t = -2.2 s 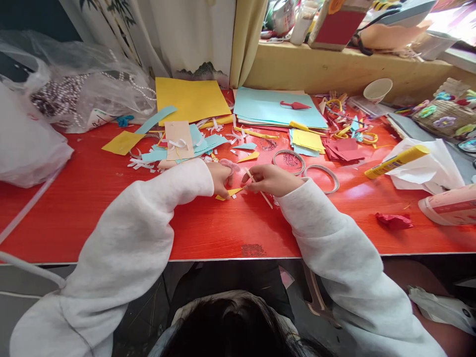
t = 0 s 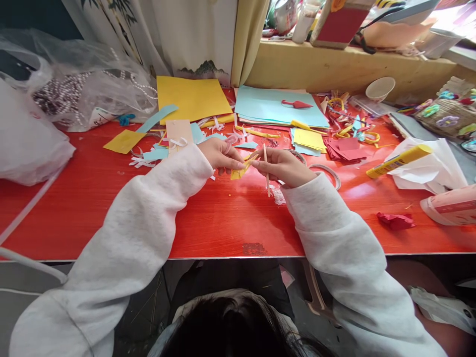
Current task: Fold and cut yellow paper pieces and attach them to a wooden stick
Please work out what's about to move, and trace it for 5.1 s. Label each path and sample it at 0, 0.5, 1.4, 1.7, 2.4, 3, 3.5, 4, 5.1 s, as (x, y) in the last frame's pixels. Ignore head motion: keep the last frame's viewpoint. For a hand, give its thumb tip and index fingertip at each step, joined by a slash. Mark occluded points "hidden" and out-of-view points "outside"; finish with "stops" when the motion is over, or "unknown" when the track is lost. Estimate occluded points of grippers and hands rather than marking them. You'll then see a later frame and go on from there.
wooden stick: (267, 171) (256, 177) (257, 178) (257, 178) (257, 177) (255, 176) (271, 155) (279, 154) (274, 163)
yellow kite-shaped paper piece: (239, 171) (237, 141) (244, 145) (243, 146) (245, 145) (239, 140) (266, 119) (282, 118) (283, 127)
yellow kite-shaped paper piece: (250, 156) (250, 156) (250, 156) (250, 156) (250, 156) (250, 156) (250, 156) (250, 156) (260, 137)
left hand: (245, 168)/(244, 170) (237, 135)/(235, 137) (242, 138)/(241, 142) (242, 138)/(242, 142) (252, 138)/(247, 152) (246, 150)/(242, 154) (237, 140)/(234, 146) unknown
right hand: (247, 163)/(250, 164) (245, 160)/(244, 170) (242, 161)/(241, 172) (242, 161)/(241, 171) (242, 161)/(247, 169) (240, 165)/(244, 171) (262, 142)/(264, 140) (275, 143)/(286, 133) (262, 142)/(267, 144)

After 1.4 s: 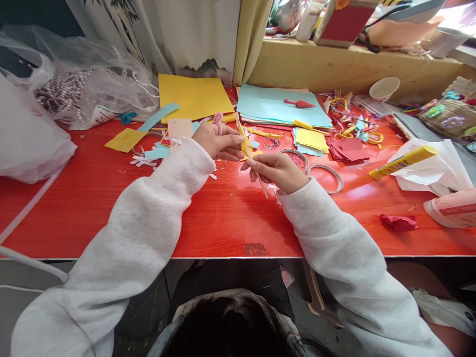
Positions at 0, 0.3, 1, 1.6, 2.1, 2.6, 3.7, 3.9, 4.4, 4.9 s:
wooden stick: (260, 178) (259, 178) (260, 177) (257, 176) (274, 155) (282, 154) (276, 163) (277, 162) (284, 157) (283, 158)
yellow kite-shaped paper piece: (246, 145) (246, 145) (248, 145) (242, 140) (269, 119) (286, 117) (287, 126) (285, 127) (297, 126) (295, 123)
yellow kite-shaped paper piece: (253, 155) (253, 155) (253, 155) (253, 155) (253, 155) (253, 155) (261, 137) (261, 137) (260, 140) (262, 153)
left hand: (245, 137)/(244, 142) (245, 138)/(244, 141) (255, 138)/(250, 152) (248, 150)/(245, 154) (239, 140)/(236, 145) unknown
right hand: (244, 161)/(243, 172) (245, 161)/(243, 171) (244, 161)/(250, 168) (243, 165)/(246, 171) (265, 142)/(266, 139) (278, 142)/(289, 132) (265, 142)/(270, 143) (265, 142)/(270, 146) (275, 139)/(278, 143) (268, 141)/(270, 149)

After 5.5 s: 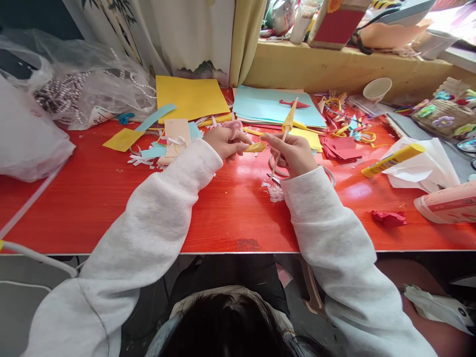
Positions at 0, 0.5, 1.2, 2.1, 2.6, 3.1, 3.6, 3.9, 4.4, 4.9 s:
wooden stick: (279, 155) (279, 152) (275, 153) (274, 155) (271, 156) (269, 159) (273, 155) (274, 154) (269, 159) (263, 165)
yellow kite-shaped paper piece: (289, 120) (288, 117) (280, 120) (278, 122) (287, 124) (288, 125) (293, 124) (295, 124) (279, 125) (253, 133)
yellow kite-shaped paper piece: (256, 148) (257, 140) (253, 146) (251, 146) (254, 135) (257, 133) (260, 132) (261, 131) (249, 148) (227, 123)
left hand: (246, 147)/(250, 146) (243, 113)/(248, 136) (243, 136)/(243, 137) (227, 138)/(227, 134) (257, 144)/(258, 139) (255, 144)/(258, 142) (237, 129)/(234, 128) (230, 104)/(233, 127) (238, 144)/(241, 140) (227, 121)/(227, 115)
right hand: (264, 136)/(266, 144) (260, 140)/(269, 148) (256, 148)/(259, 151) (253, 148)/(265, 155) (259, 136)/(264, 136) (260, 131)/(268, 139) (262, 132)/(271, 138) (263, 133)/(272, 138) (250, 153)/(255, 140) (248, 152)/(251, 149)

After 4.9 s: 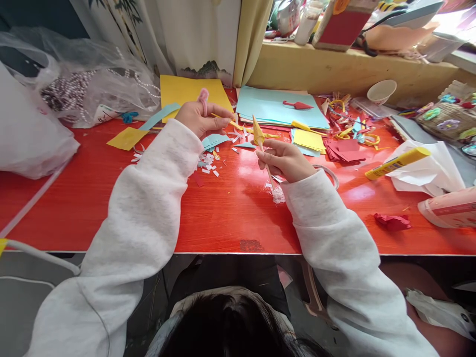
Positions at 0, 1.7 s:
yellow kite-shaped paper piece: (257, 134) (249, 142)
left hand: (231, 121)/(231, 115) (228, 105)/(223, 105)
right hand: (252, 152)/(255, 150) (247, 157)/(249, 160)

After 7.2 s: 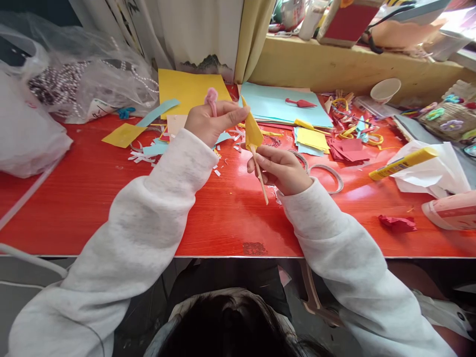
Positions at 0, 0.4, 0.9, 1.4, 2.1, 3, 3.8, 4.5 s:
wooden stick: (260, 177) (264, 177) (263, 177) (267, 178) (270, 176) (272, 174) (267, 175) (268, 176)
yellow kite-shaped paper piece: (252, 132) (252, 136) (252, 137) (253, 138) (253, 140) (258, 137) (254, 138) (253, 142)
right hand: (253, 155)/(243, 153) (255, 154)/(243, 151) (255, 156)/(242, 150) (260, 146)/(244, 152) (260, 145)/(252, 162) (258, 145)/(256, 159) (256, 148)/(253, 155) (257, 147)/(254, 159)

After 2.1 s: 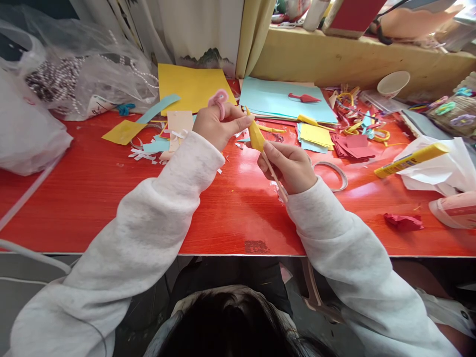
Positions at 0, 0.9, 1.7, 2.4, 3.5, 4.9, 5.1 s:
wooden stick: (273, 174) (275, 172) (270, 172) (271, 174) (269, 176) (264, 184) (267, 180)
yellow kite-shaped paper piece: (256, 136) (261, 132) (257, 134) (255, 139) (262, 138) (257, 153) (257, 152)
right hand: (263, 141)/(254, 159) (261, 141)/(259, 156) (259, 144)/(255, 152) (260, 143)/(256, 156) (266, 141)/(253, 152) (259, 147)/(258, 151) (254, 151)/(249, 154)

